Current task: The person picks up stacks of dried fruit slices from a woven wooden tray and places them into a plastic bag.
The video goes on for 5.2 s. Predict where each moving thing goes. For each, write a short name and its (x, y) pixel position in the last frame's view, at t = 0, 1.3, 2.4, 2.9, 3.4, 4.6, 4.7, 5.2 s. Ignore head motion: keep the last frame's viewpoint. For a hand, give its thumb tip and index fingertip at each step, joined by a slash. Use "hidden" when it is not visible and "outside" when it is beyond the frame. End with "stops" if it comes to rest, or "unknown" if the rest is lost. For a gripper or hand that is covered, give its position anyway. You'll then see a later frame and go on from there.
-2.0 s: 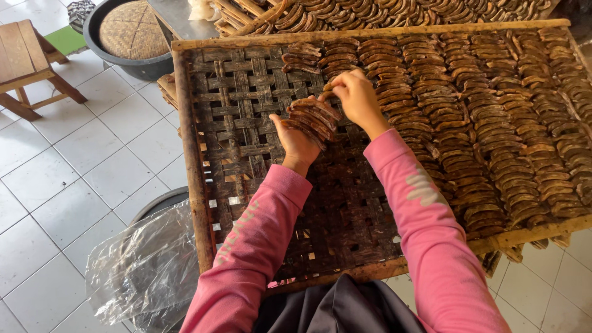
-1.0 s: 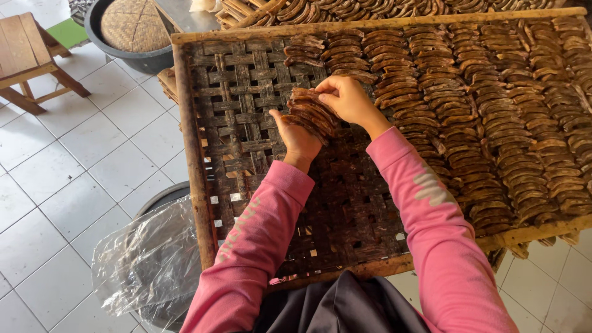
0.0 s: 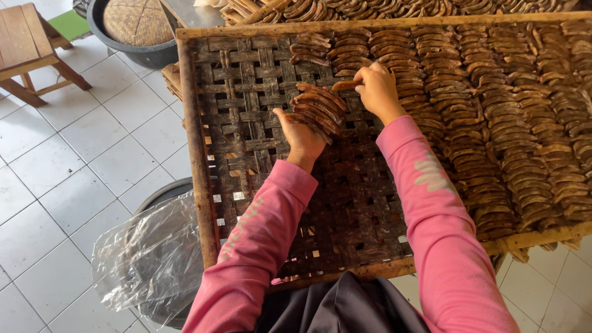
stack of dried banana slices: (317, 111) (313, 116) (310, 120) (313, 119) (304, 122) (314, 118) (314, 117) (304, 122)
dried banana slice: hidden hidden hidden hidden (354, 59) (342, 69) (342, 69) (332, 120)
right hand: (356, 90)/(357, 81) (355, 80)/(355, 75) (331, 92)/(332, 91) (353, 77)/(351, 72) (307, 122)/(308, 114) (356, 71)/(345, 62) (352, 71)/(345, 65) (324, 112)/(318, 102)

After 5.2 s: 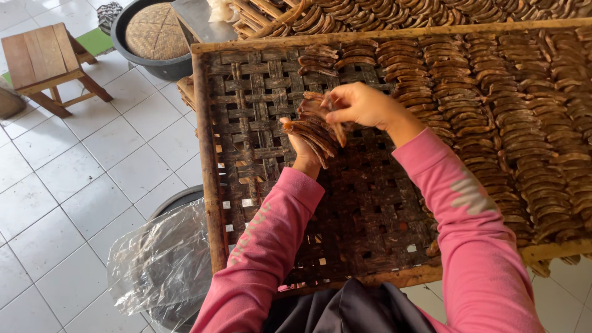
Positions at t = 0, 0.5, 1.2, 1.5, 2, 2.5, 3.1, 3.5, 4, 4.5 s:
stack of dried banana slices: (312, 130) (313, 133) (321, 127) (323, 125) (324, 125) (316, 135) (323, 125) stops
right hand: (330, 120)/(325, 110) (318, 134)/(315, 119) (346, 74)/(340, 69) (362, 74)/(344, 61) (360, 51)/(359, 49) (320, 120)/(322, 115) (364, 52)/(356, 41) (366, 62)/(354, 31) (365, 62)/(357, 52) (365, 56)/(362, 49)

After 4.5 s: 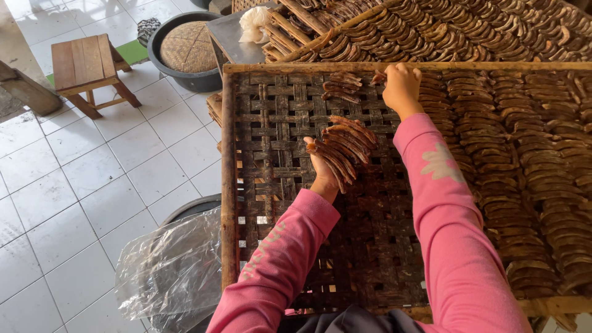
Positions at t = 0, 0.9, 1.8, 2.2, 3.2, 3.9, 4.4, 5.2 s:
stack of dried banana slices: (341, 148) (339, 157) (366, 199) (445, 295) outside outside outside outside
left hand: (302, 140)/(342, 130) (303, 145)/(342, 133) (337, 165)/(384, 173) (413, 240)/(471, 274) outside outside outside outside
right hand: (389, 81)/(387, 75) (352, 150)/(362, 139) (400, 180)/(411, 180) outside outside outside outside outside

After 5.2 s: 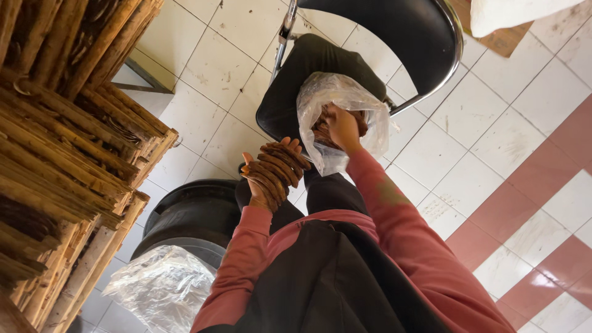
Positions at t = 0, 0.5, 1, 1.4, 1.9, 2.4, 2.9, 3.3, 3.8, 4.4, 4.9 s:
stack of dried banana slices: (276, 171) (276, 170) (286, 166) (295, 173) (282, 172) (287, 167) (302, 177) (295, 173) (292, 173) (297, 171) (297, 171)
left hand: (240, 152)/(286, 138) (241, 150)/(287, 135) (249, 145)/(298, 132) (262, 150)/(306, 146) (246, 152)/(292, 138) (251, 146)/(301, 134) (278, 150)/(316, 154) (266, 145)/(317, 145) (261, 146)/(313, 141) (271, 143)/(319, 139) (268, 145)/(316, 139)
right hand: (328, 118)/(329, 111) (321, 110)/(320, 105) (325, 128)/(328, 123) (321, 158)/(320, 148) (319, 117)/(320, 110) (328, 122)/(327, 123) (329, 171)/(327, 156) (351, 147)/(352, 138) (330, 114)/(331, 109) (319, 167)/(325, 160) (347, 130)/(348, 126)

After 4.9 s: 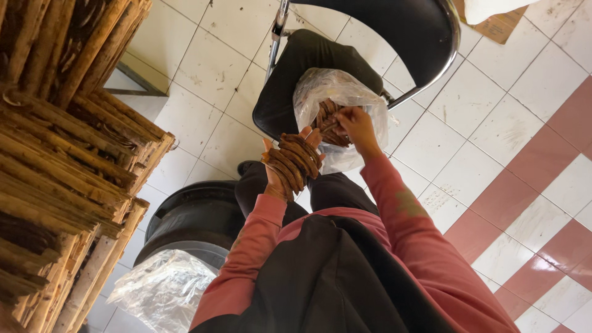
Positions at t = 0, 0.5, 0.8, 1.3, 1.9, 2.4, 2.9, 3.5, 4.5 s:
left hand: (260, 138)/(309, 127) (258, 139)/(308, 126) (260, 138)/(310, 126) (268, 135)/(314, 128) (266, 139)/(310, 128) (268, 134)/(314, 123) (275, 136)/(318, 129) (268, 137)/(312, 127) (276, 132)/(316, 124)
right hand: (341, 115)/(342, 111) (330, 107)/(329, 103) (323, 114)/(321, 104) (319, 143)/(323, 130) (326, 100)/(329, 93) (324, 103)/(324, 95) (316, 152)/(318, 142) (333, 91)/(333, 84) (312, 148)/(315, 140)

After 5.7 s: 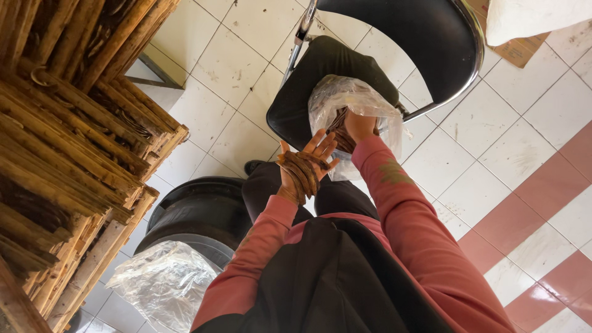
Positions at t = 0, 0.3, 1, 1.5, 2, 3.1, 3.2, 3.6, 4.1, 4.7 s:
stack of dried banana slices: (302, 171) (302, 170) (301, 171) (305, 167) (309, 173) (302, 179) (302, 178) (316, 174) (315, 164) (335, 155)
left hand: (278, 139)/(323, 130) (278, 139)/(323, 129) (279, 138)/(324, 131) (280, 136)/(324, 126) (287, 140)/(326, 133) (283, 145)/(323, 135) (283, 145)/(322, 134) (299, 137)/(342, 132) (296, 129)/(337, 121) (312, 132)/(335, 130)
right hand: (348, 106)/(346, 98) (342, 118)/(338, 106) (357, 101)/(352, 90) (340, 119)/(341, 116) (324, 167)/(319, 152) (360, 101)/(360, 93) (360, 100)/(362, 91) (359, 100)/(363, 92) (357, 115)/(359, 111) (343, 153)/(338, 149)

